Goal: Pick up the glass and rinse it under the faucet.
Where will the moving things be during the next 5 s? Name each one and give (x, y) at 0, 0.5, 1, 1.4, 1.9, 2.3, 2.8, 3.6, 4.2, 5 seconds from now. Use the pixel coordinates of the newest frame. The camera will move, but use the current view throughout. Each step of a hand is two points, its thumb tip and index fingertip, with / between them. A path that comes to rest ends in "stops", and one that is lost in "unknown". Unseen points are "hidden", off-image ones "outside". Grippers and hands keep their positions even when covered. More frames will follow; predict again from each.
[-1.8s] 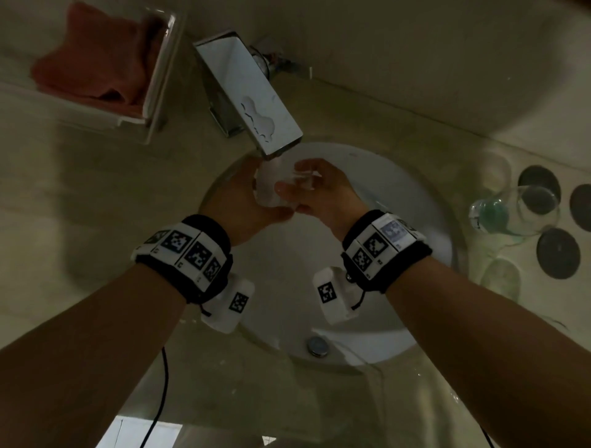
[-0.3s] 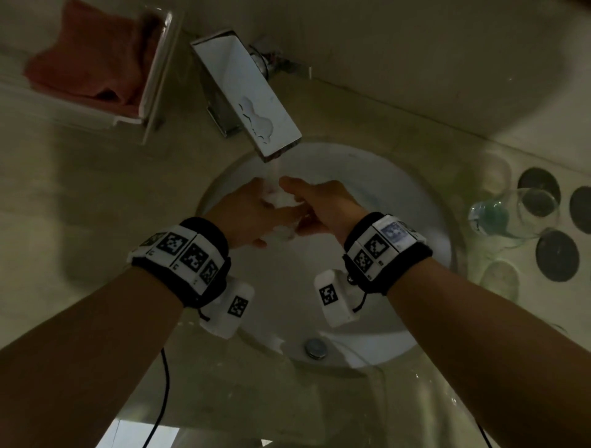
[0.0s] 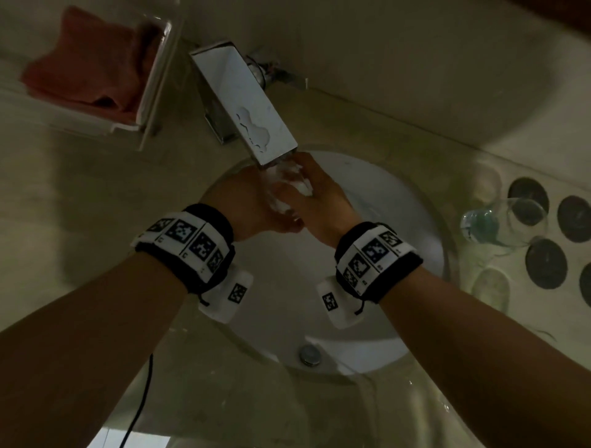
clear drinking glass: (286, 187) (281, 189) (283, 192) (281, 194) (282, 188) (276, 190) (289, 240) (513, 261) (506, 276) (520, 284)
clear drinking glass: (502, 224) (502, 224) (502, 224) (502, 224) (502, 224) (502, 224) (502, 224) (502, 224) (503, 223) (315, 197)
left hand: (301, 225)/(290, 188) (277, 219)/(264, 199) (278, 219)/(268, 197) (292, 225)/(282, 192) (309, 231)/(279, 179) (291, 234)/(270, 176) (325, 220)/(277, 207) (483, 263)/(490, 206) (508, 253)/(502, 202) (335, 227)/(313, 185)
right hand: (270, 180)/(280, 157) (269, 170)/(279, 171) (272, 161)/(278, 167) (264, 170)/(280, 185) (262, 210)/(282, 164) (260, 212)/(283, 166) (289, 201)/(292, 226) (516, 296)/(559, 255) (510, 304)/(549, 277) (354, 247)/(367, 184)

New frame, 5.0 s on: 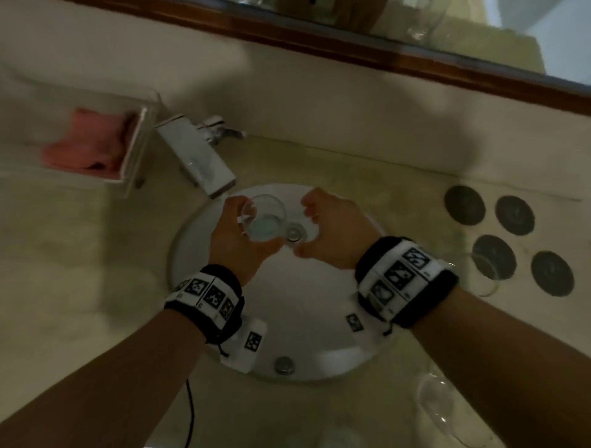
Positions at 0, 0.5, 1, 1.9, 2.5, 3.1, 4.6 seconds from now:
clear drinking glass: (263, 219) (230, 219) (230, 217) (237, 221) (234, 218) (237, 238) (234, 218)
left hand: (283, 241)/(259, 209) (247, 233)/(225, 206) (242, 234)/(220, 203) (245, 239)/(230, 212) (236, 236)/(220, 214) (237, 221)/(229, 227) (237, 239)/(225, 207)
right hand: (293, 253)/(302, 202) (222, 250)/(237, 202) (225, 242)/(237, 201) (227, 251)/(245, 211) (218, 247)/(242, 201) (225, 238)/(243, 226) (222, 243)/(241, 200)

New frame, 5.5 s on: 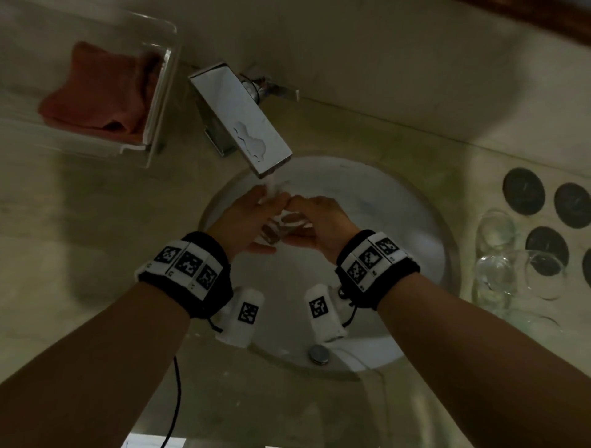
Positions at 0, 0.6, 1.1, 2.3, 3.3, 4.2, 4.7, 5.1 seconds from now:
clear drinking glass: (280, 222) (283, 203) (276, 197) (276, 194) (290, 232) (277, 195) (281, 223) (277, 238)
left hand: (287, 192)/(278, 200) (284, 225)/(275, 195) (281, 228)/(274, 200) (293, 221)/(266, 178) (303, 209)/(283, 219) (297, 226)/(276, 171) (305, 221)/(274, 203) (290, 218)/(280, 232)
right hand: (281, 203)/(286, 212) (279, 180)/(280, 183) (259, 178)/(271, 175) (265, 214)/(287, 171) (284, 189)/(310, 229) (273, 223)/(287, 175) (282, 192)/(293, 225) (288, 182)/(299, 217)

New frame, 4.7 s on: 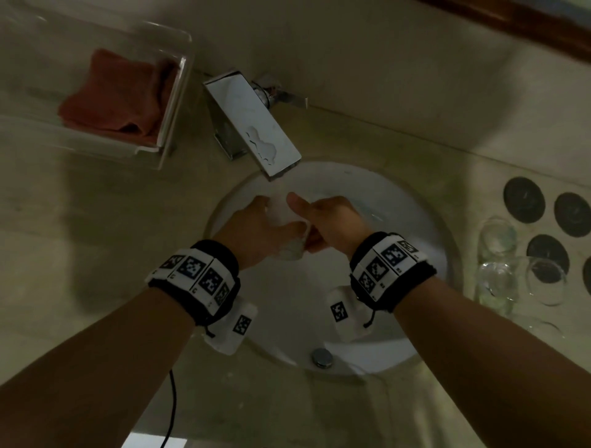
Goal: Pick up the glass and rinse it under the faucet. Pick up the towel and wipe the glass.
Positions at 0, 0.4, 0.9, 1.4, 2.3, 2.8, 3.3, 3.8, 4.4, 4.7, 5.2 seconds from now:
clear drinking glass: (287, 226) (284, 240) (276, 209) (277, 195) (281, 252) (263, 266) (374, 201) (497, 216) (471, 217) (477, 215) hidden
left hand: (311, 224)/(280, 207) (296, 221)/(285, 235) (296, 239)/(269, 197) (294, 225)/(269, 173) (296, 228)/(272, 240) (282, 243)/(275, 238) (412, 237)/(402, 194) (537, 256)/(555, 201) (496, 255)/(514, 209) (502, 257)/(518, 193) (446, 182)/(435, 154)
right hand: (288, 195)/(298, 228) (295, 186)/(304, 221) (294, 97)/(294, 85) (291, 96)/(292, 86) (288, 96)/(291, 91) (326, 148)/(324, 145) (497, 186)/(474, 181) outside outside outside outside

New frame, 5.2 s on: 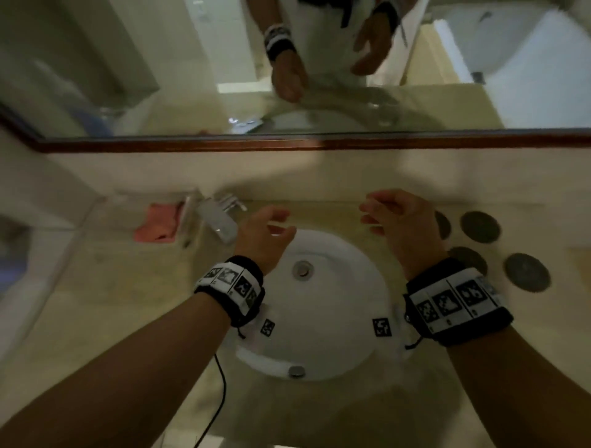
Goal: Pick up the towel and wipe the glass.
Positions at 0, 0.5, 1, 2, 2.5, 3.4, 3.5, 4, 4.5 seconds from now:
clear drinking glass: (425, 389) (425, 389) (425, 389) (425, 389) (425, 389) (425, 389) (425, 389) (432, 385) (384, 337)
orange-red towel: (160, 223) (160, 223) (152, 223) (222, 229) (340, 246) (363, 255) (352, 251) (323, 251) (296, 254)
left hand: (293, 224)/(288, 213) (108, 246)/(109, 242) (71, 239)/(70, 236) (193, 182)/(203, 198) (331, 183)/(336, 235) (389, 205)/(395, 230) (391, 206)/(394, 229) (360, 229)/(361, 247) (310, 242)/(324, 246)
right hand: (366, 200)/(366, 199) (146, 220)/(143, 218) (162, 229)/(164, 235) (216, 223)/(229, 202) (353, 237)/(360, 232) (424, 243)/(425, 227) (419, 294)/(421, 278) (435, 370)/(428, 367) (387, 308)/(389, 316)

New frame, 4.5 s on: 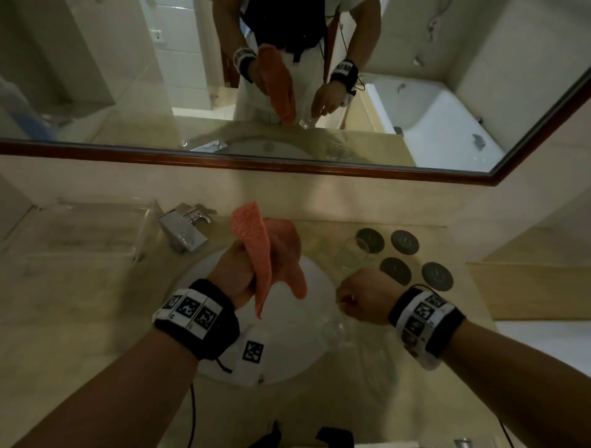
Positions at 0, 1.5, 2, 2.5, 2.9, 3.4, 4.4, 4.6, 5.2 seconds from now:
clear drinking glass: (338, 327) (276, 94) outside (319, 137) (252, 231) (174, 289) (90, 250) (120, 240) (107, 240)
orange-red towel: (270, 251) (278, 148) (306, 12) (310, 177) (255, 273) (148, 337) (43, 310) (68, 287) (57, 304)
left hand: (286, 236)/(293, 244) (287, 107)/(287, 80) outside (302, 97)/(317, 117) (251, 197)/(265, 194) (84, 263)/(177, 256) (22, 271)/(90, 235) outside/(93, 234) (3, 231)/(107, 223)
right hand: (340, 299)/(342, 307) (298, 81)/(288, 93) outside (366, 98)/(328, 95) (277, 213)/(270, 177) (181, 254)/(157, 239) (72, 210)/(35, 217) (110, 189)/(90, 189) (7, 211)/(120, 202)

